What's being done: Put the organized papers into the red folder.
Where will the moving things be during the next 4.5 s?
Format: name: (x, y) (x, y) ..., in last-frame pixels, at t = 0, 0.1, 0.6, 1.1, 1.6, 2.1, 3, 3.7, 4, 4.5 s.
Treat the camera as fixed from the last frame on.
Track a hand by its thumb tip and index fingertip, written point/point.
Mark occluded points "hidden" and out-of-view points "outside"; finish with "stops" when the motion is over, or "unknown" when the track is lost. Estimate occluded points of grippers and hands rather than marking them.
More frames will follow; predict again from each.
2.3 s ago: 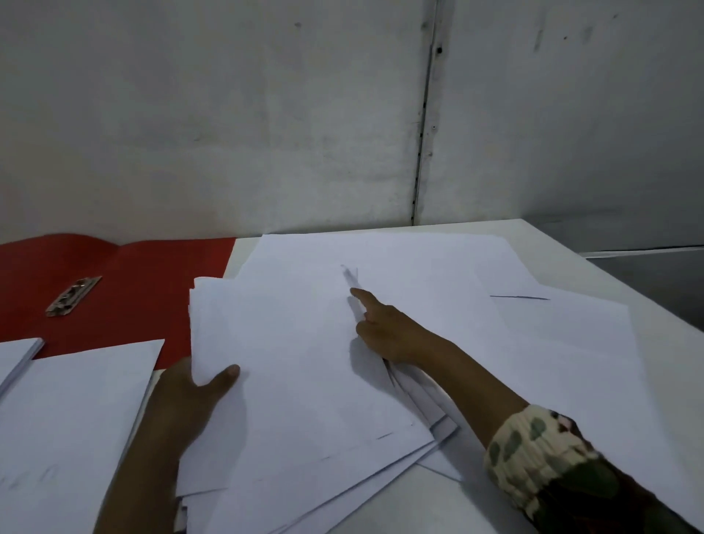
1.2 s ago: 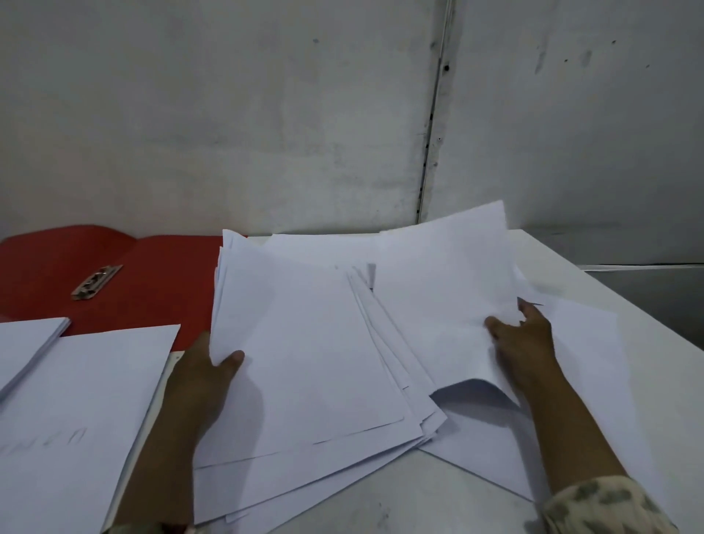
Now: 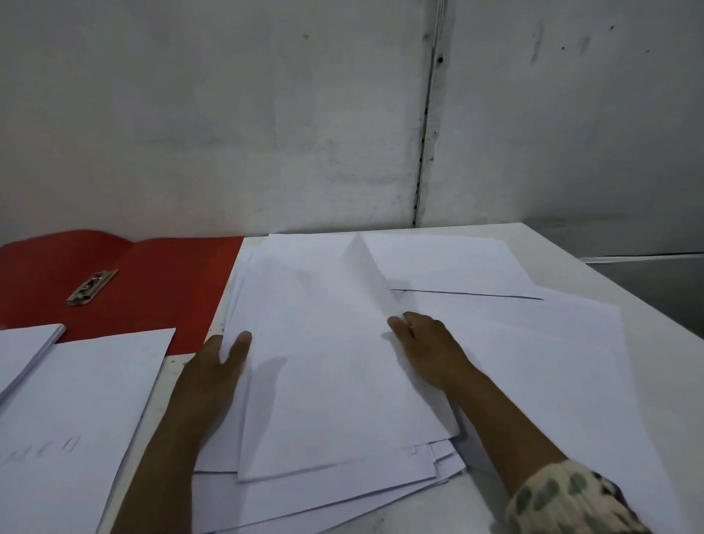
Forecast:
stack of white paper: (324, 385) (324, 385) (325, 378) (314, 375) (310, 373) (295, 374) (314, 383) (331, 377) stops
white paper sheet: (539, 396) (539, 396) (539, 396) (502, 379) (496, 351) (392, 373) (307, 369) (325, 362) hidden hidden
left hand: (250, 332)/(230, 334) (274, 340)/(242, 336) (262, 362)/(231, 337) (252, 356)/(233, 338) (246, 351)/(226, 330) (246, 354)/(229, 334) (242, 337)/(224, 333) (252, 342)/(229, 332) (273, 356)/(248, 336) (275, 347)/(243, 319)
right hand: (391, 315)/(407, 340) (373, 321)/(390, 346) (431, 321)/(466, 299) (482, 304)/(487, 312) (555, 278)/(554, 300) (470, 313)/(461, 319) (366, 327)/(395, 291) (394, 318)/(386, 329) (388, 310)/(384, 325) (406, 293)/(420, 272)

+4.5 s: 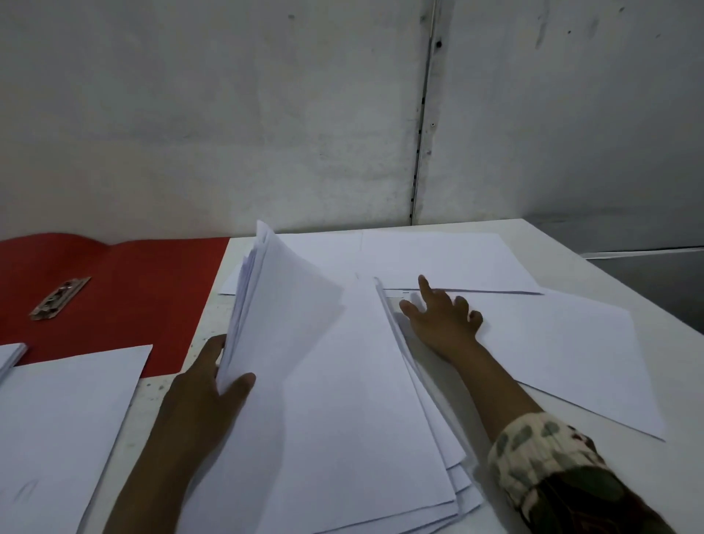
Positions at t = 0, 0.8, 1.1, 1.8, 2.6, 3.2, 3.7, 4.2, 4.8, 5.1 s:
stack of white paper: (324, 402) (316, 392) (316, 405) (319, 404) (318, 199) (321, 254) (332, 227) (341, 186) (351, 227) (345, 246)
white paper sheet: (445, 262) (447, 253) (359, 312) (315, 423) hidden hidden hidden hidden hidden hidden
left hand: (263, 368)/(227, 336) (241, 379)/(211, 345) (241, 371)/(216, 339) (259, 369)/(234, 335) (207, 233)/(187, 193) (255, 237)/(213, 215) (248, 180)/(184, 172) (245, 146)/(222, 127) (237, 37)/outside (214, 52)/(208, 47)
right hand: (406, 300)/(420, 276) (454, 277)/(458, 267) (435, 306)/(437, 301) (387, 359)/(384, 335) (403, 251)/(369, 217) (393, 216)/(414, 189) (406, 163)/(445, 109) (428, 116)/(458, 84) (442, 75)/outside (443, 99)/(461, 79)

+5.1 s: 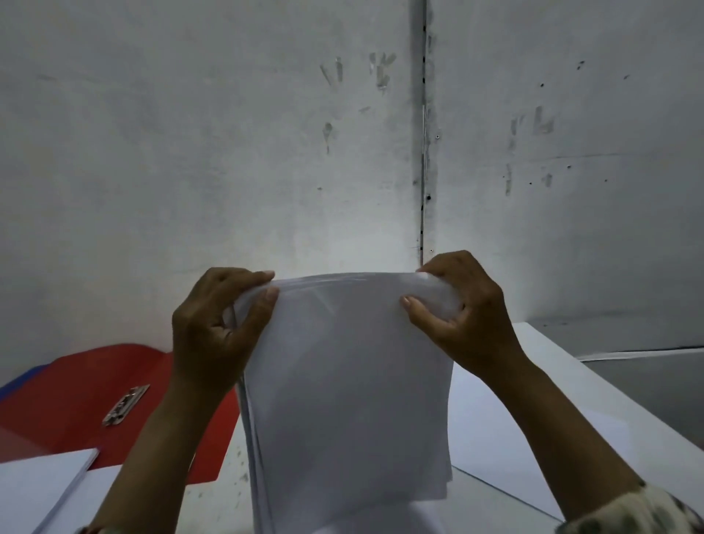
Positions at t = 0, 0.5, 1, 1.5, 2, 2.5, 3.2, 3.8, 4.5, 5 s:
stack of white paper: (347, 391) (347, 391) (350, 391) (357, 398) (365, 392) (366, 396) (370, 400) (363, 404) stops
left hand: (274, 287)/(269, 271) (294, 357)/(275, 355) (205, 399)/(253, 379) (263, 393)/(285, 379) (273, 376)/(267, 344) (268, 291)/(267, 281) (325, 349)/(303, 358) (330, 397)/(303, 368) (326, 385)/(303, 386) (321, 407)/(307, 406)
right hand: (406, 294)/(421, 274) (410, 347)/(407, 332) (418, 368)/(411, 361) (424, 370)/(423, 360) (433, 357)/(464, 299) (442, 287)/(442, 262) (432, 282)/(453, 266) (423, 300)/(431, 256) (428, 350)/(437, 330) (426, 400)/(425, 384)

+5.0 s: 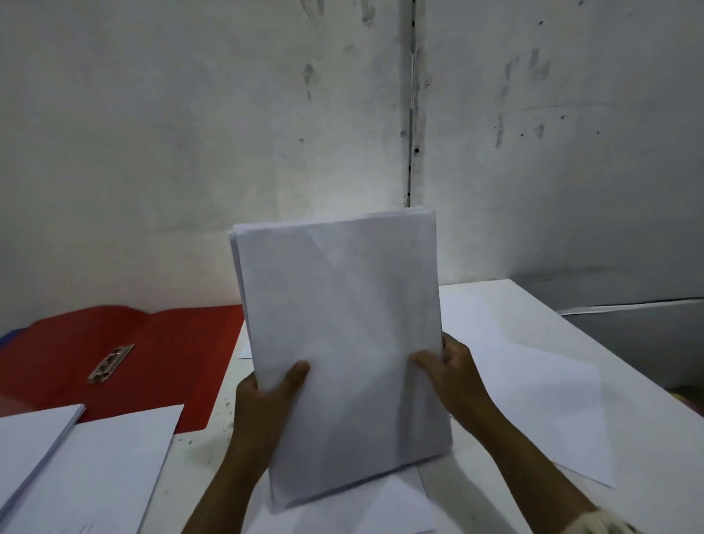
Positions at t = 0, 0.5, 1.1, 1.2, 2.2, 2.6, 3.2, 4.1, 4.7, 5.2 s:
stack of white paper: (347, 352) (351, 347) (352, 369) (365, 386) (349, 435) (352, 432) (327, 447) (326, 452) (334, 456) (319, 470)
white paper sheet: (352, 509) (352, 509) (352, 509) (352, 509) (352, 509) (258, 486) hidden hidden hidden hidden
white paper sheet: (533, 402) (533, 402) (533, 402) (533, 402) (533, 402) (533, 402) (533, 402) (499, 397) (434, 417) (305, 439)
left hand: (305, 357)/(291, 357) (317, 382)/(294, 364) (310, 365)/(296, 361) (307, 374)/(298, 369) (298, 410)/(276, 410) (281, 400)/(274, 424) (285, 423)/(267, 413) (282, 424)/(267, 414) (287, 424)/(270, 413) (261, 384)/(243, 383)
right hand: (409, 349)/(408, 334) (418, 368)/(408, 349) (417, 358)/(411, 345) (426, 364)/(418, 360) (406, 412)/(407, 404) (413, 412)/(410, 406) (386, 419)/(390, 415) (473, 410)/(477, 372) (400, 380)/(408, 401) (293, 404)/(301, 437)

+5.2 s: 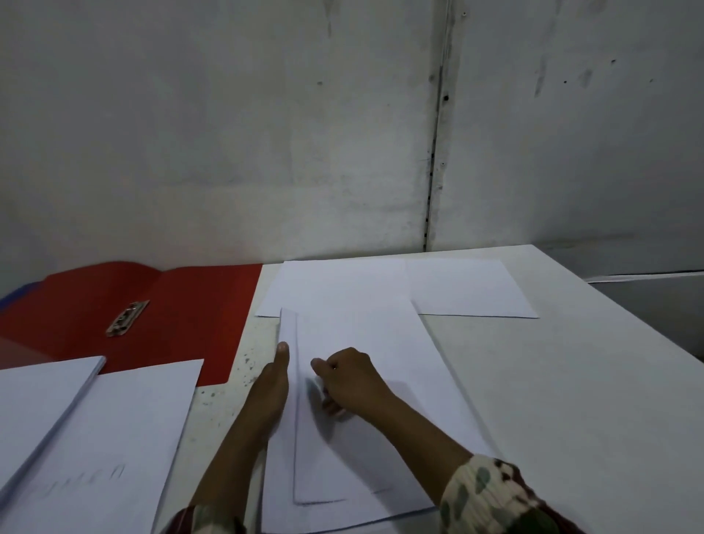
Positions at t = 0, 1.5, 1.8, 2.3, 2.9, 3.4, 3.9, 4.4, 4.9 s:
stack of white paper: (341, 424) (360, 405) (359, 396) (357, 401) (357, 416) (347, 445) (332, 424) (338, 423) (354, 406)
white paper sheet: (380, 391) (377, 364) hidden hidden hidden hidden hidden hidden hidden
white paper sheet: (464, 287) (458, 274) (459, 270) (534, 298) (420, 322) (392, 379) (417, 378) (405, 414) (354, 391)
left hand: (282, 341)/(262, 340) (315, 375)/(293, 368) (314, 372)/(297, 364) (314, 374)/(296, 366) (302, 357)/(289, 360) (300, 350)/(298, 357) (305, 373)/(293, 368) (299, 353)/(292, 368) (303, 367)/(289, 361)
right hand: (315, 361)/(324, 393) (451, 309)/(474, 286) (443, 302)/(465, 283) (527, 312)/(563, 306) (471, 342)/(480, 325) (484, 357)/(471, 335) (497, 348)/(473, 346) (442, 363)/(439, 336) (408, 325)/(421, 323)

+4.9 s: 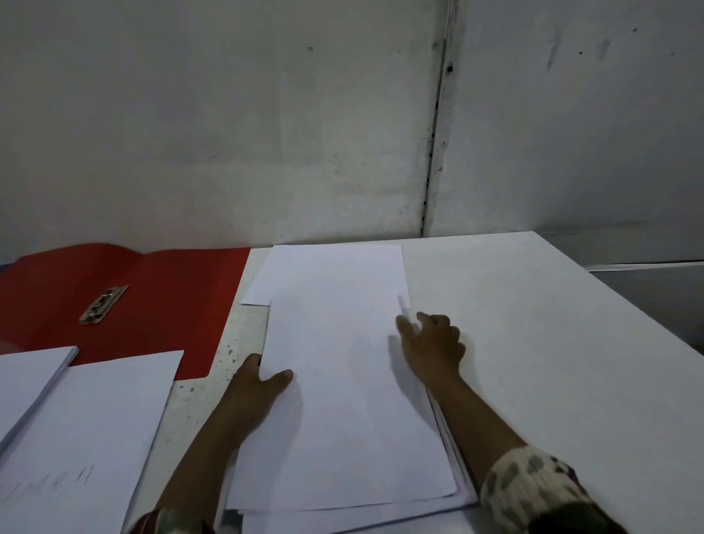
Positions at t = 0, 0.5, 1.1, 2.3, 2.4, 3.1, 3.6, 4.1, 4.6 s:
stack of white paper: (343, 402) (290, 395) (293, 396) (305, 396) (305, 397) (276, 462) (313, 439) (324, 422) (322, 393)
white paper sheet: (332, 272) (333, 269) (319, 265) (458, 290) (435, 294) (360, 402) (358, 409) (324, 414) hidden
left hand: (290, 361)/(275, 354) (235, 365)/(225, 342) (237, 369)/(228, 347) (240, 372)/(229, 352) (248, 368)/(238, 346) (250, 359)/(240, 357) (268, 355)/(235, 348) (272, 374)/(247, 349) (248, 358)/(245, 337)
right hand: (403, 317)/(417, 315) (372, 302)/(411, 283) (354, 292)/(388, 252) (486, 318)/(496, 306) (473, 321)/(491, 315) (459, 355)/(449, 327) (409, 344)/(435, 287) (376, 342)/(413, 305) (360, 358)/(373, 345)

